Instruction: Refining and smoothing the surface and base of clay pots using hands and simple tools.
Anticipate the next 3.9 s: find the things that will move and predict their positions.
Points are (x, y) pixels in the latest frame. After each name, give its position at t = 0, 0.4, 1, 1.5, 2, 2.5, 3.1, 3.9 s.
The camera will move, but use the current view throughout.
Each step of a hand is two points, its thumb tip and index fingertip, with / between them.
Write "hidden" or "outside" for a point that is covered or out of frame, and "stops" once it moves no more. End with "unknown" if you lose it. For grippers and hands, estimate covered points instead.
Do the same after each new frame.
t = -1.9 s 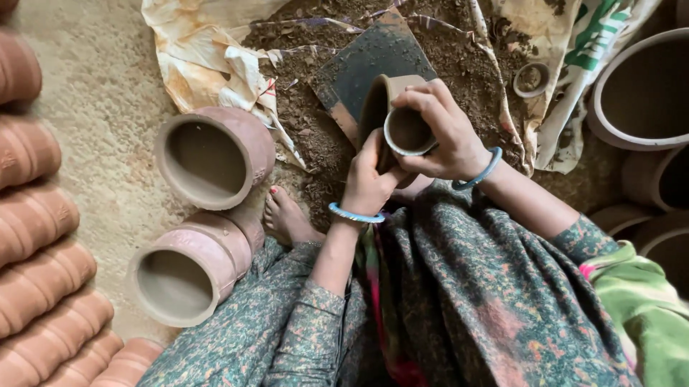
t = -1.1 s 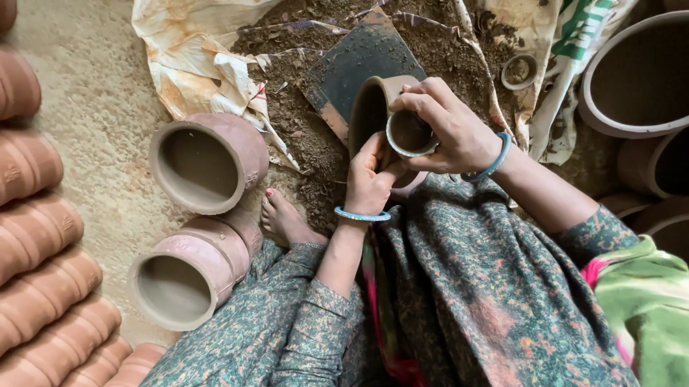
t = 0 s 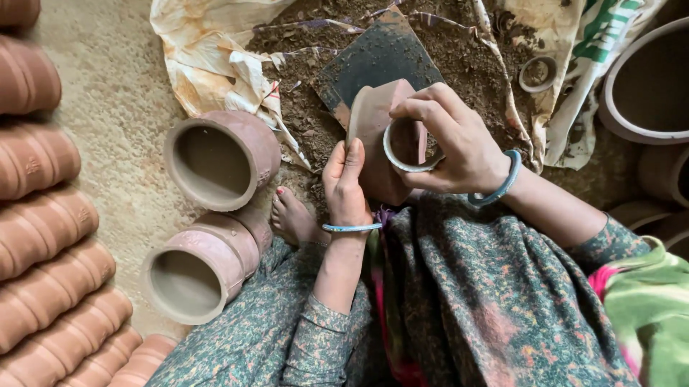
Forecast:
shallow reddish clay pot: (383, 138) (384, 138) (395, 127) (410, 137) (411, 136) (394, 117) (432, 133) (382, 121)
metal ring scraper: (413, 144) (411, 147) (441, 193) (445, 76) (441, 67) (436, 128) (447, 51) (419, 194)
left hand: (355, 142)/(364, 153) (354, 142)/(362, 157) (328, 130)/(345, 116) (382, 150)/(387, 158) (414, 141)/(409, 139) (363, 143)/(371, 140) (405, 157)/(396, 182) (318, 116)/(332, 104)
right hand: (401, 164)/(399, 108) (399, 163)/(400, 106) (425, 189)/(438, 147) (421, 103)/(436, 60) (430, 75)/(432, 54) (398, 149)/(426, 93) (455, 41)/(443, 66) (405, 204)/(407, 167)

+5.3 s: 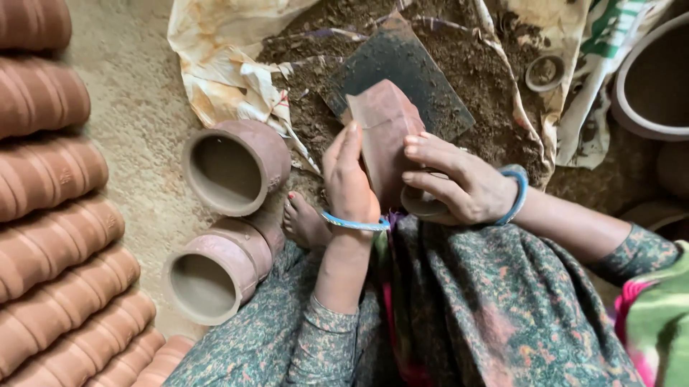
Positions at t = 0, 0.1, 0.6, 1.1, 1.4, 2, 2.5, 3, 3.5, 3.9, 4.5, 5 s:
shallow reddish clay pot: (385, 138) (387, 137) (386, 137) (404, 144) (404, 150) (398, 152) (406, 161) (397, 161) (387, 165) (385, 147) (388, 150) (391, 140)
metal ring scraper: (424, 197) (419, 191) (415, 180) (419, 163) (418, 168) (414, 174) (446, 180) (451, 181) (449, 176) (429, 201) (422, 151) (418, 194)
left hand: (347, 126)/(367, 119) (352, 128)/(375, 119) (361, 134)/(383, 128) (364, 149)/(406, 147) (383, 153)/(406, 168) (372, 153)/(399, 166) (380, 160)/(397, 179) (351, 157)/(378, 164) (326, 163)/(348, 152) (314, 158)/(334, 142) (341, 159)/(364, 164) (339, 166)/(360, 158)
right hand: (410, 203)/(407, 174) (404, 198)/(402, 163) (401, 187)/(400, 151) (397, 183)/(402, 128) (401, 190)/(402, 134) (402, 197)/(399, 140) (434, 200)/(426, 146) (421, 190)/(433, 140) (439, 195)/(436, 148) (417, 211)/(417, 179) (411, 147)/(411, 101) (401, 204)/(392, 180)

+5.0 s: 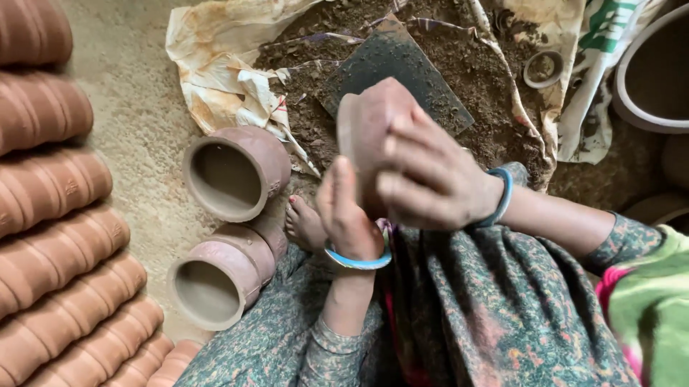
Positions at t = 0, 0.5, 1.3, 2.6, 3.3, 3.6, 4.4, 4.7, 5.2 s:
shallow reddish clay pot: (379, 140) (413, 163) (384, 137) (400, 156) (369, 144) (387, 136) (366, 159) (365, 154) (352, 147)
metal ring scraper: (407, 193) (409, 188) (412, 180) (429, 87) (410, 206) (410, 195) (407, 111) (403, 130) (422, 121)
left hand: (329, 167)/(351, 158) (383, 197)/(364, 218) (357, 138)/(378, 151) (370, 164)/(375, 189) (315, 150)/(336, 137) (339, 157)/(359, 140) (329, 195)/(331, 164) (358, 187)/(339, 155) (325, 179)/(313, 147)
right hand: (392, 203)/(379, 180) (419, 108)/(402, 118) (397, 196)/(401, 149) (413, 110)/(410, 83) (405, 197)/(393, 166) (398, 198)/(388, 160) (413, 129)/(412, 99) (396, 160)/(405, 110) (421, 157)/(420, 108)

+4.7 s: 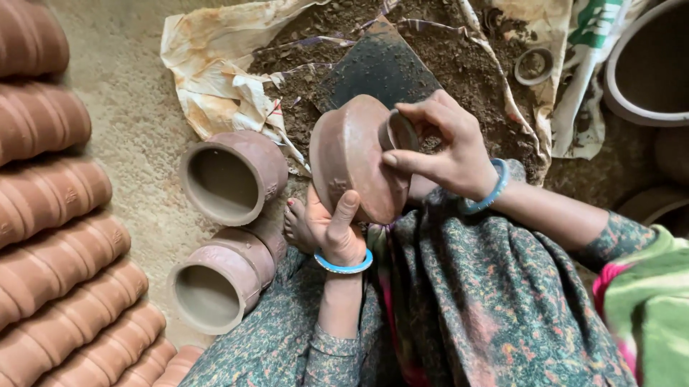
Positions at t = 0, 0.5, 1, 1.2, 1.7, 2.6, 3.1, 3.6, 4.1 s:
shallow reddish clay pot: (361, 159) (347, 151) (350, 158) (362, 161) (354, 161) (340, 161) (377, 172) (375, 135) (410, 155)
metal ring scraper: (398, 134) (417, 125) (413, 180) (420, 144) (414, 153) (413, 186) (414, 106) (433, 101) (425, 98)
left hand: (353, 192)/(335, 160) (320, 184)/(309, 152) (313, 185)/(308, 155) (315, 187)/(318, 158) (300, 194)/(307, 165) (297, 183)/(301, 155) (327, 171)/(335, 147) (401, 182)/(393, 162) (439, 204)/(413, 153)
right hand: (392, 165)/(400, 114) (416, 161)/(415, 112) (416, 201)/(404, 148) (416, 174)/(407, 113) (417, 181)/(407, 126) (414, 212)/(400, 162) (434, 84)/(409, 100) (460, 78)/(426, 92) (441, 75)/(421, 105)

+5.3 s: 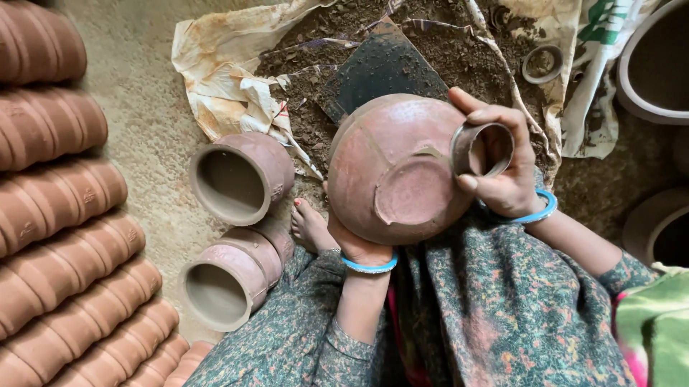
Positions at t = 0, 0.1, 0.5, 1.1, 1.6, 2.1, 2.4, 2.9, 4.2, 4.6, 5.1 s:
shallow reddish clay pot: (398, 169) (396, 171) (390, 178) (380, 182) (373, 181) (372, 164) (375, 161) (377, 175) (382, 163) (360, 156) (347, 153)
metal ring scraper: (482, 151) (474, 156) (463, 172) (451, 186) (441, 185) (459, 152) (449, 159) (430, 180) (478, 93) (397, 100) (402, 177)
left hand: (327, 189)/(352, 160) (323, 189)/(352, 159) (327, 185)/(316, 192) (308, 188)/(343, 162) (298, 184)/(341, 155) (299, 185)/(338, 157) (301, 184)/(338, 160) (301, 175)/(339, 155) (314, 157)/(344, 143) (338, 176)/(338, 155) (294, 175)/(309, 157)
right hand: (460, 179)/(476, 118) (450, 184)/(466, 123) (442, 203)/(450, 139) (433, 225)/(433, 156) (430, 227)/(422, 157) (438, 189)/(444, 123) (427, 189)/(444, 124) (419, 212)/(414, 148) (467, 125)/(470, 67) (397, 112)/(398, 90) (403, 203)/(399, 149)

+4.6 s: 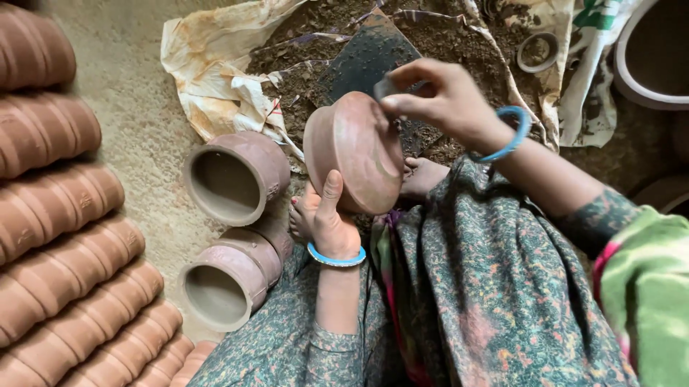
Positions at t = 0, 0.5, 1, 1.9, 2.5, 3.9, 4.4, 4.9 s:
shallow reddish clay pot: (355, 153) (342, 150) (351, 147) (356, 159) (323, 141) (334, 168) (350, 170) (351, 171)
metal ring scraper: (390, 95) (397, 173) (376, 114) (380, 127) (378, 153) (405, 105) stops
left hand: (333, 173)/(332, 152) (289, 175)/(303, 155) (295, 176)/(309, 160) (296, 178)/(315, 159) (313, 183)/(319, 166) (279, 196)/(297, 174) (295, 193)/(305, 176) (296, 193)/(308, 174)
right hand: (391, 107)/(391, 84) (400, 199)/(394, 144) (361, 132)/(372, 94) (373, 156)/(373, 99) (384, 151)/(382, 145) (392, 128)/(397, 99) (355, 161)/(368, 150) (365, 187)/(377, 175)

